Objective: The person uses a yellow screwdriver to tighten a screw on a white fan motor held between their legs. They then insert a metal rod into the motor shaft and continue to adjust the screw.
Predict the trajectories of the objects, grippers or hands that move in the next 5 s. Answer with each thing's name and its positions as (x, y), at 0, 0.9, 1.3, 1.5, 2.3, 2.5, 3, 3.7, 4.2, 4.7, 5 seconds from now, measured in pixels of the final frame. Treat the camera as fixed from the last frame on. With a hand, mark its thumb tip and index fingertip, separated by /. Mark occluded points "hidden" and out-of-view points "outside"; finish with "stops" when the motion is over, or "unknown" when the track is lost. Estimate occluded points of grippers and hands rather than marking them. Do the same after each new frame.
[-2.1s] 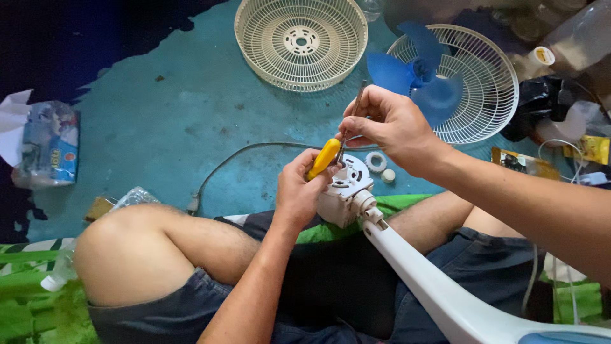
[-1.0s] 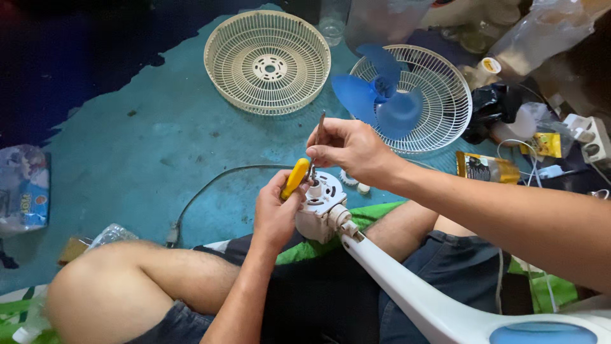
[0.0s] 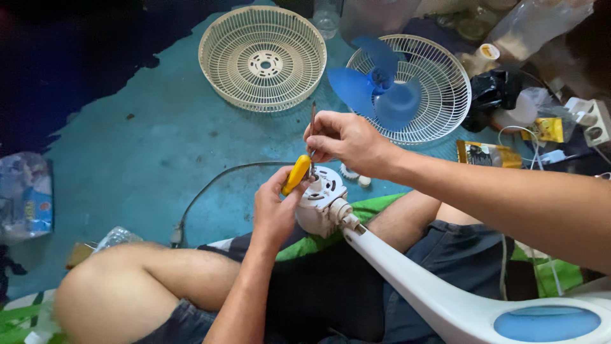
thin metal rod (screwdriver shaft): (312, 137) (306, 152) (300, 148) (300, 150) (303, 156) (302, 154) (304, 156) (304, 156) (304, 155) (309, 143) (314, 134)
left hand: (306, 182)/(306, 172) (303, 188)/(301, 179) (305, 190)/(303, 180) (306, 190)/(302, 178) (304, 193)/(304, 183) (305, 194)/(308, 183) (305, 194)/(307, 184) (307, 194)/(308, 184) (306, 194)/(308, 184) (306, 195)/(308, 186) (311, 191)/(309, 183)
right hand: (310, 140)/(308, 142) (305, 157)/(309, 155) (300, 156)/(303, 153) (301, 158)/(304, 154) (302, 159)/(304, 154) (303, 161)/(306, 158) (304, 159)/(306, 156) (304, 159)/(308, 158) (301, 157)/(307, 156) (304, 141)/(309, 143) (312, 129)/(313, 129)

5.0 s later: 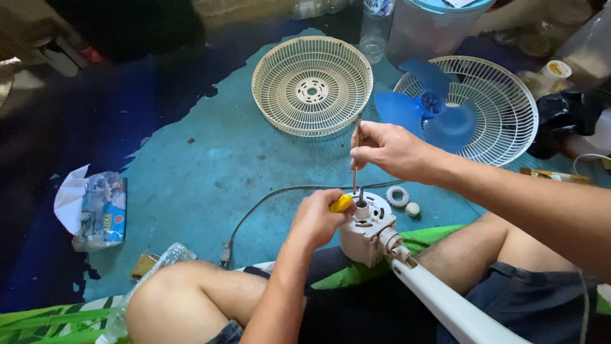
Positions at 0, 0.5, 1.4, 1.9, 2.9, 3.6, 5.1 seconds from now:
yellow screwdriver handle: (341, 203) (346, 204) (328, 199) (326, 199) (330, 204) stops
thin metal rod (screwdriver shaft): (356, 158) (360, 159) (352, 165) (352, 163) (352, 166) (349, 172) (349, 188)
left hand: (352, 214)/(351, 206) (350, 214)/(345, 203) (346, 204)/(345, 204) (346, 203)/(349, 200) (350, 209)/(349, 200) (345, 213)/(346, 195) (353, 207)/(348, 207)
right hand: (354, 152)/(354, 153) (356, 152)/(358, 153) (350, 159)/(350, 160) (350, 157)/(351, 158) (350, 166)/(354, 165) (347, 175)/(352, 175) (344, 183)/(341, 171)

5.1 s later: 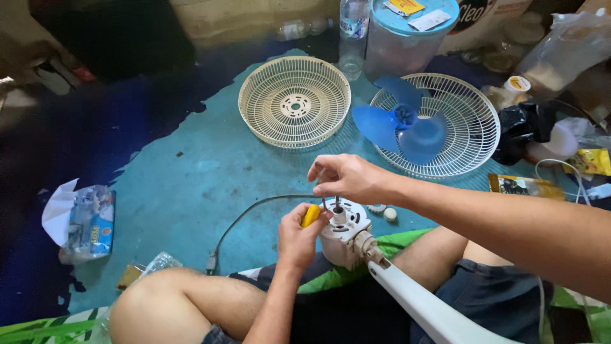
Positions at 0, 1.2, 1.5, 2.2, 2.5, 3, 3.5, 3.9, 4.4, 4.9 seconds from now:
left hand: (330, 215)/(326, 215) (327, 213)/(324, 209) (326, 209)/(323, 206) (329, 212)/(325, 209) (328, 207)/(325, 201) stops

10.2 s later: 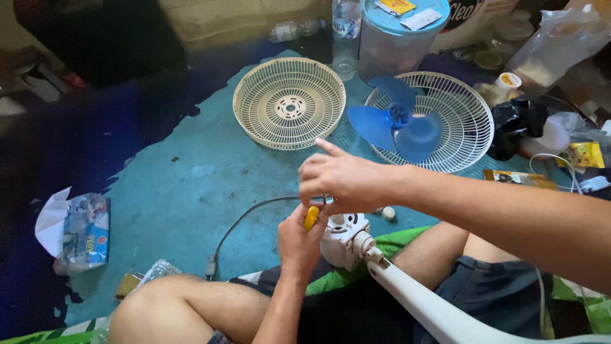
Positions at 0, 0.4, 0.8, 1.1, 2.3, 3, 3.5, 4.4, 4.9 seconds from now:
yellow screwdriver handle: (311, 218) (308, 221) (309, 208) (314, 158) (328, 192) (322, 195) (319, 186) (323, 192) (327, 200)
thin metal rod (screwdriver shaft): (325, 201) (324, 213) (324, 194) (324, 196) (326, 217) (326, 222) (330, 216) (338, 206) (339, 208)
left hand: (328, 211)/(321, 209) (326, 210)/(319, 207) (325, 215)/(320, 208) (328, 214)/(327, 209) (329, 215)/(328, 211) (329, 216)/(330, 212) (329, 199)/(323, 195) (330, 195)/(324, 190) (335, 201)/(331, 194)
right hand: (326, 220)/(311, 204) (321, 218)/(312, 209) (320, 212)/(312, 196) (317, 150)/(308, 135) (322, 193)/(343, 175) (320, 197)/(322, 184) (310, 201)/(328, 185) (316, 191)/(329, 177) (323, 198)/(326, 186)

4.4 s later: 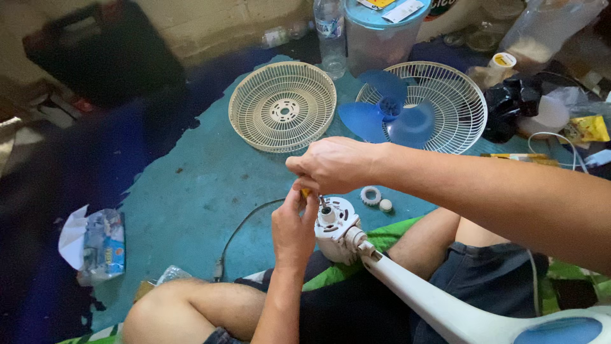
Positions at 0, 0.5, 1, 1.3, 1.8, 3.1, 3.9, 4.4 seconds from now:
yellow screwdriver handle: (306, 190) (310, 197) (305, 197) (303, 197) hidden (292, 201) (288, 193) (296, 197)
left hand: (314, 192)/(310, 188) (318, 198)/(316, 191) (324, 187)/(320, 184) (327, 190)/(319, 185) (312, 189)/(310, 173) (309, 193)/(314, 189) (310, 195)/(311, 191) (318, 193)/(316, 194)
right hand: (298, 190)/(310, 175) (304, 196)/(307, 184) (292, 198)/(296, 184) (302, 209)/(301, 199) (294, 208)/(310, 186) (290, 212)/(294, 202) (283, 208)/(301, 194) (299, 206)/(298, 192)

